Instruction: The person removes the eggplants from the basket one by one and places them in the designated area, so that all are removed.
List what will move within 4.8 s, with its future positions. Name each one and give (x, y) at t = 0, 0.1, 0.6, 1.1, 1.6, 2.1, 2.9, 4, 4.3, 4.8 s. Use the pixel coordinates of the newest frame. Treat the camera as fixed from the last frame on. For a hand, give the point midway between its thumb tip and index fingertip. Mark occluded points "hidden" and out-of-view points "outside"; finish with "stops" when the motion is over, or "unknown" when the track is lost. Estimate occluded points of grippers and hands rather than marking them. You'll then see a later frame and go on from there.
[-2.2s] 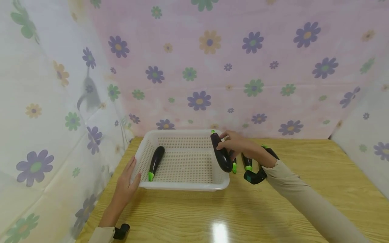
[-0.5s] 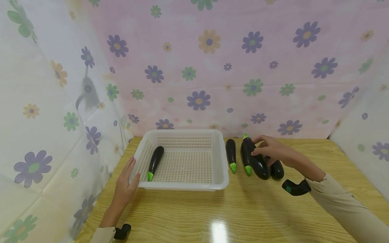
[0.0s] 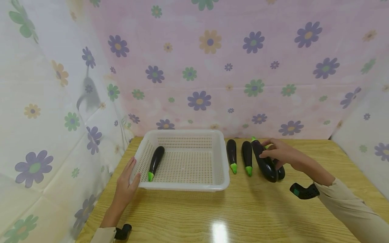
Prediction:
dark purple eggplant with green stem: (264, 161) (266, 162) (271, 163) (274, 164) (276, 165) (282, 163) (285, 160) (286, 163) stops
right hand: (264, 150) (265, 150) (271, 153) (276, 154) (280, 155) (285, 154) (289, 153) (291, 155) (291, 151) (283, 144)

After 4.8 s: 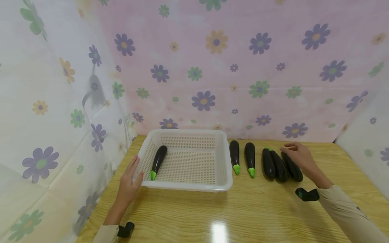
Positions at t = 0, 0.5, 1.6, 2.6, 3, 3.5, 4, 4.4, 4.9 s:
right hand: (287, 146) (267, 145) (227, 146) (203, 146) (194, 146) (186, 147) (177, 150) (174, 151) (167, 153)

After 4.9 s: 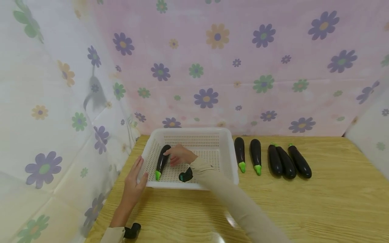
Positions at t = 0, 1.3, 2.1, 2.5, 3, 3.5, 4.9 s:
dark purple eggplant with green stem: (162, 161) (159, 156) (167, 154) (176, 153) (190, 155) (201, 156) (228, 156)
right hand: (170, 152) (160, 150) (171, 144) (180, 143) (193, 144) (205, 145) (232, 144)

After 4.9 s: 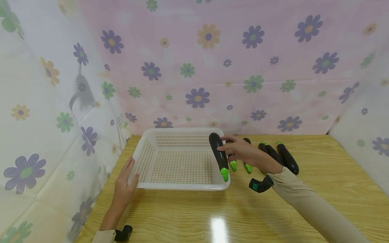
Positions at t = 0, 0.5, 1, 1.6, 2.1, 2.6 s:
dark purple eggplant with green stem: (219, 155) (228, 154) (239, 154) (253, 155) (264, 155) (273, 156)
right hand: (223, 143) (232, 142) (243, 142) (257, 142) (269, 144) (279, 145)

